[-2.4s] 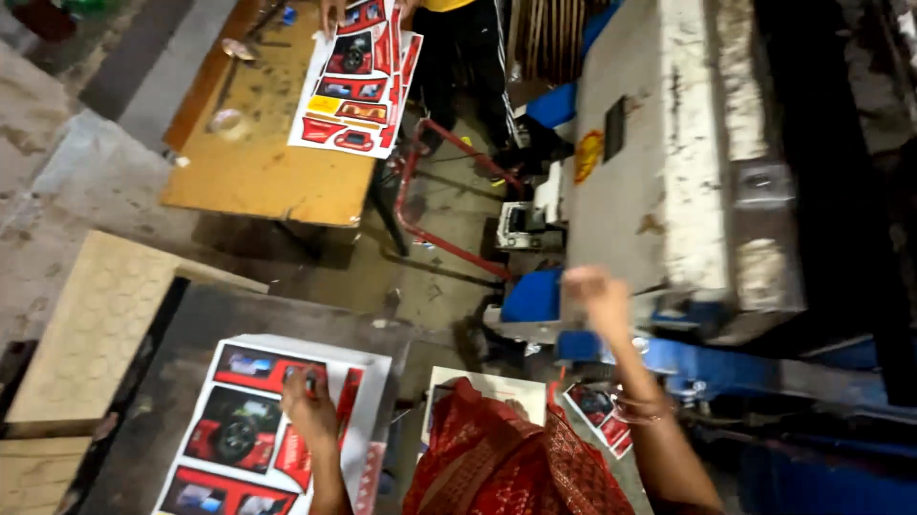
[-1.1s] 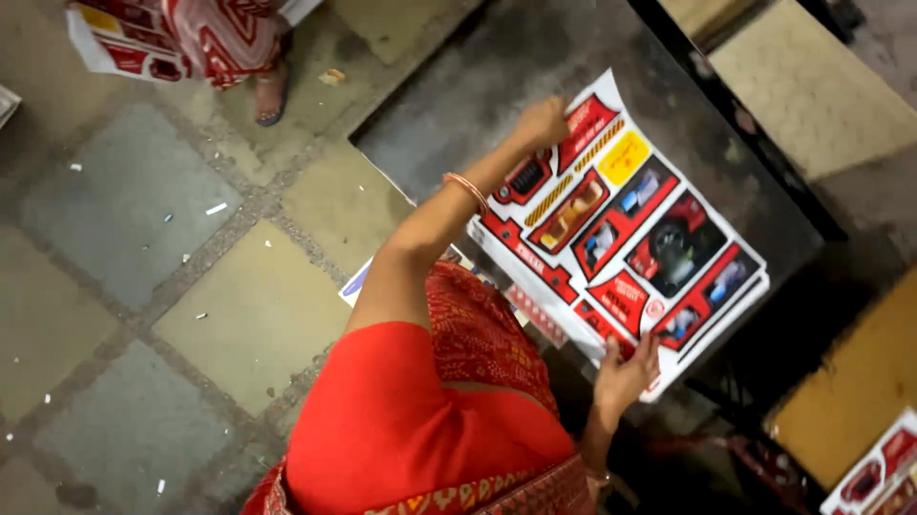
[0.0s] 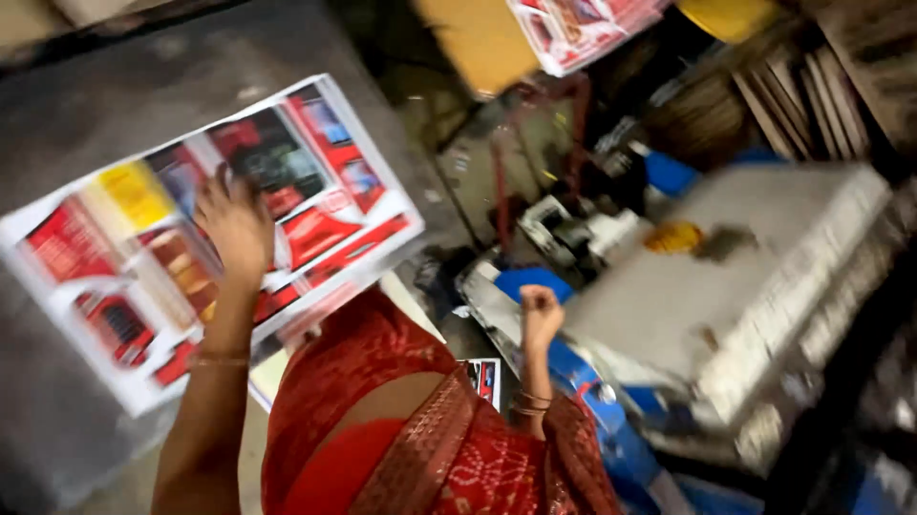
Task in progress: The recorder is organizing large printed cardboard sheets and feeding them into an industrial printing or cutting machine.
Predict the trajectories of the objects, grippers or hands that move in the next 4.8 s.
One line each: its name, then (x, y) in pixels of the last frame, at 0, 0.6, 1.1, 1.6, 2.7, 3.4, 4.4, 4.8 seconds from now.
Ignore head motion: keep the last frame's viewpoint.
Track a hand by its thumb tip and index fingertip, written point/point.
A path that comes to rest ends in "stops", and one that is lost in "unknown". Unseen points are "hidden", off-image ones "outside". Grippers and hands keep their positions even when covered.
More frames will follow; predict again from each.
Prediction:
red jeep-print sheet: hidden (702, 242) (337, 206) (166, 256) (195, 257) (195, 257) hidden hidden
red jeep-print sheet: (580, 21) (580, 21) (580, 21) hidden hidden (490, 222) (210, 257) (213, 253)
left hand: (257, 201)/(244, 179) (500, 285)/(502, 271) (191, 232)/(186, 227) outside (433, 240)/(436, 223) (372, 227)/(365, 223) (29, 237)/(24, 228) (163, 203)/(147, 188)
right hand: (529, 289)/(530, 293) (606, 258)/(637, 261) (430, 271)/(428, 253) (340, 274)/(352, 210) (754, 355)/(729, 351) (452, 275)/(458, 250) (376, 265)/(397, 219) (456, 287)/(466, 274)

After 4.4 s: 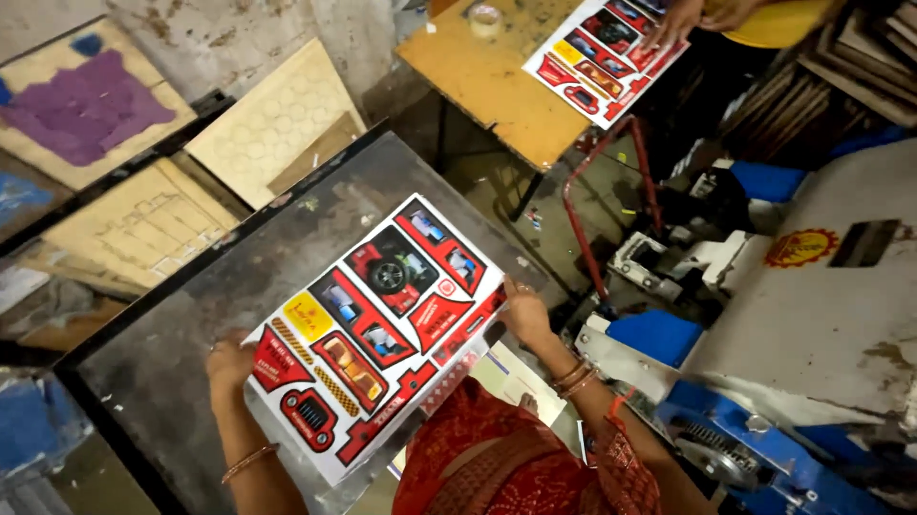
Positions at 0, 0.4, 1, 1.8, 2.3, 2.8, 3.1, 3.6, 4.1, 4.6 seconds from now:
red jeep-print sheet: hidden hidden (863, 245) (360, 347) (369, 345) (359, 346) (357, 342) (365, 348) (368, 341) (368, 341)
left hand: (253, 340)/(249, 334) (338, 297)/(328, 289) (612, 306)/(611, 290) (242, 374)/(232, 375) (243, 337)/(243, 334) (236, 338)/(231, 337) stops
right hand: (497, 318)/(508, 275) (573, 326)/(579, 313) (830, 274)/(847, 266) (474, 328)/(477, 293) (491, 327)/(499, 285) (460, 294)/(481, 270) (460, 294)/(481, 272) (484, 289)/(483, 278) (494, 277)/(489, 273) (515, 318)/(517, 310)

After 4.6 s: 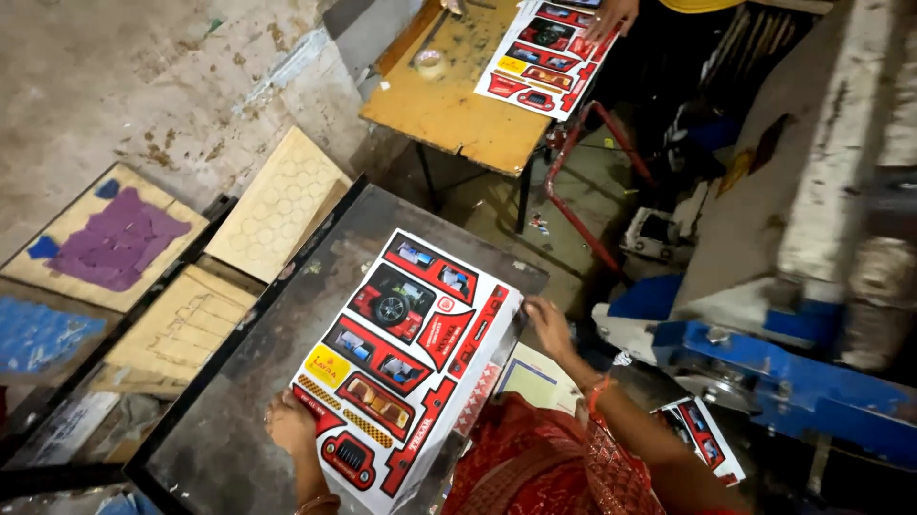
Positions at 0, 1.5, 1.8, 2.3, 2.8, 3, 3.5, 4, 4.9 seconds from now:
red jeep-print sheet: hidden (751, 199) (545, 249) (408, 369) (411, 371) (414, 360) (414, 360) (414, 360) hidden
red jeep-print sheet: (547, 54) (547, 54) (547, 54) (547, 54) hidden hidden hidden (725, 203) (401, 374)
left hand: (288, 389)/(283, 390) (622, 280)/(619, 275) (462, 313)/(455, 317) (291, 430)/(275, 435) (294, 395)/(293, 394) (311, 377)/(294, 374) (554, 275)/(548, 262) (616, 295)/(612, 283) (286, 423)/(259, 421)
right hand: (530, 306)/(531, 298) (674, 252)/(707, 223) (593, 305)/(593, 279) (505, 343)/(494, 295) (520, 321)/(519, 288) (533, 320)/(532, 286) outside (651, 271)/(652, 258) (518, 335)/(495, 275)

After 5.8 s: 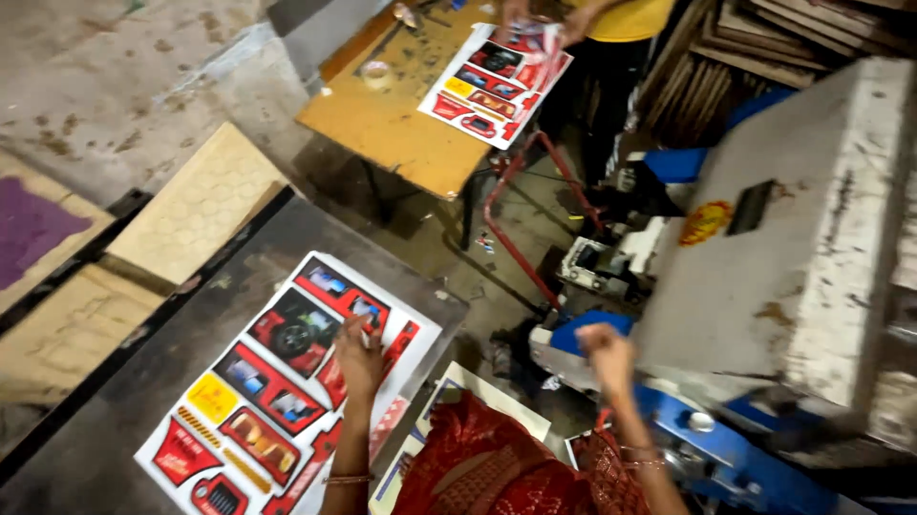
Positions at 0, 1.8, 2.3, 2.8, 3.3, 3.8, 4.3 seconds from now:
red jeep-print sheet: hidden (281, 407) (272, 414) (295, 420) (295, 420) hidden hidden
red jeep-print sheet: (499, 79) (499, 79) (499, 79) (499, 79) (528, 250) (270, 427) (278, 420)
left hand: (373, 331)/(365, 319) (165, 456)/(159, 456) (181, 420)/(137, 434) (444, 328)/(435, 308) (448, 318)/(447, 316) (152, 478)/(137, 491) (163, 439)/(164, 433)

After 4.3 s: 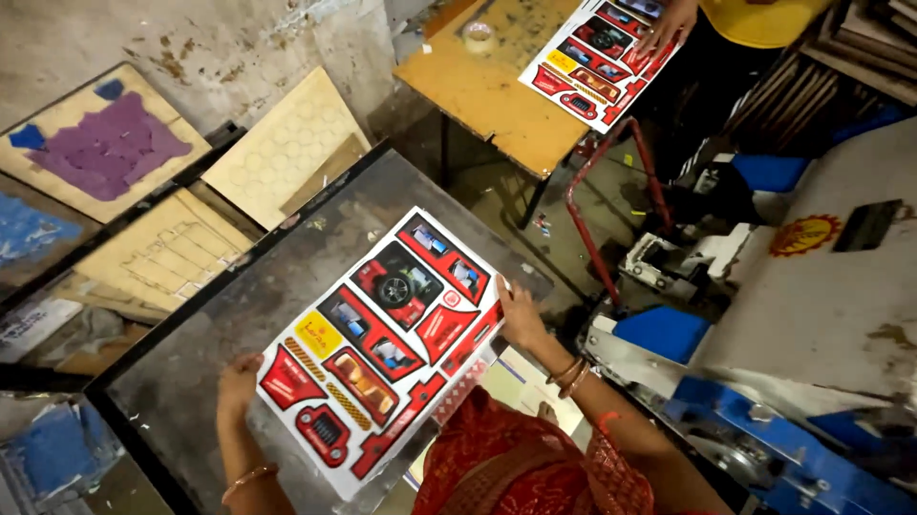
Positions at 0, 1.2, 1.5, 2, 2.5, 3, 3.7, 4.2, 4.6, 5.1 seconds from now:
red jeep-print sheet: hidden (827, 234) (603, 267) (364, 351) (376, 347) (364, 350) (364, 350) (364, 350) hidden hidden
red jeep-print sheet: (602, 60) (602, 60) (602, 60) (602, 60) hidden hidden (763, 260) (401, 316) (363, 357) (374, 353)
left hand: (261, 352)/(260, 347) (592, 315)/(589, 301) (502, 315)/(501, 307) (274, 403)/(264, 404) (253, 351)/(251, 348) (390, 321)/(374, 309) (617, 323)/(608, 299) (322, 358)/(312, 351) (236, 396)/(208, 397) (256, 350)/(256, 345)
right hand: (497, 327)/(502, 273) (739, 272)/(770, 267) (576, 344)/(578, 312) (471, 355)/(470, 313) (501, 321)/(503, 289) (612, 342)/(607, 337) (688, 289)/(699, 291) (518, 327)/(512, 307) (478, 367)/(470, 300) (496, 327)/(501, 294)

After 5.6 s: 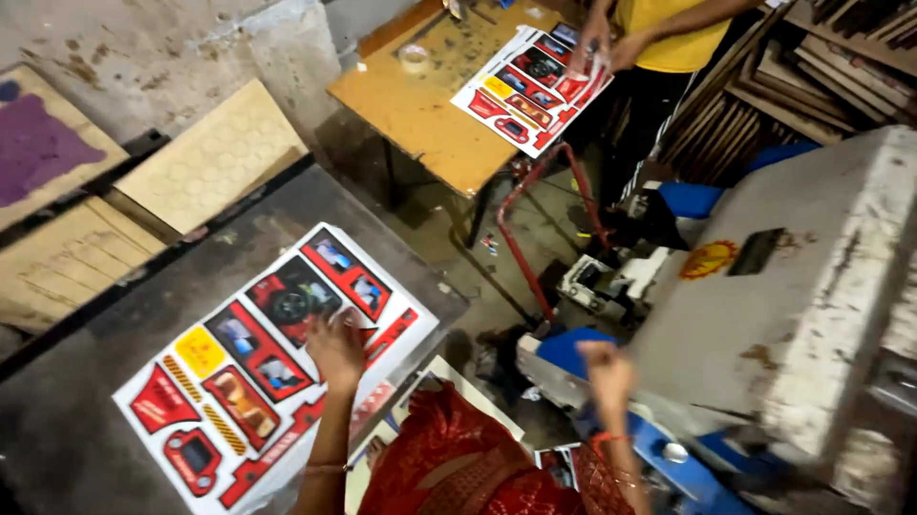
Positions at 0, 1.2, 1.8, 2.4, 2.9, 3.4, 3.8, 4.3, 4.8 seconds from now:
red jeep-print sheet: (533, 89) (533, 89) hidden hidden (755, 261) (419, 284) (259, 378) (281, 366) (270, 361)
left hand: (351, 324)/(341, 310) (155, 417)/(147, 416) (156, 383)/(156, 377) (310, 336)/(297, 322) (531, 335)/(530, 323) (318, 331)/(311, 321) (124, 422)/(110, 429) (153, 372)/(156, 364) (222, 347)/(205, 336)
right hand: (589, 345)/(591, 347) (387, 367)/(383, 335) (413, 344)/(418, 317) (576, 339)/(567, 342) (712, 287)/(728, 292) (464, 346)/(461, 327) (359, 377)/(358, 331) (412, 341)/(415, 295) (478, 342)/(484, 329)

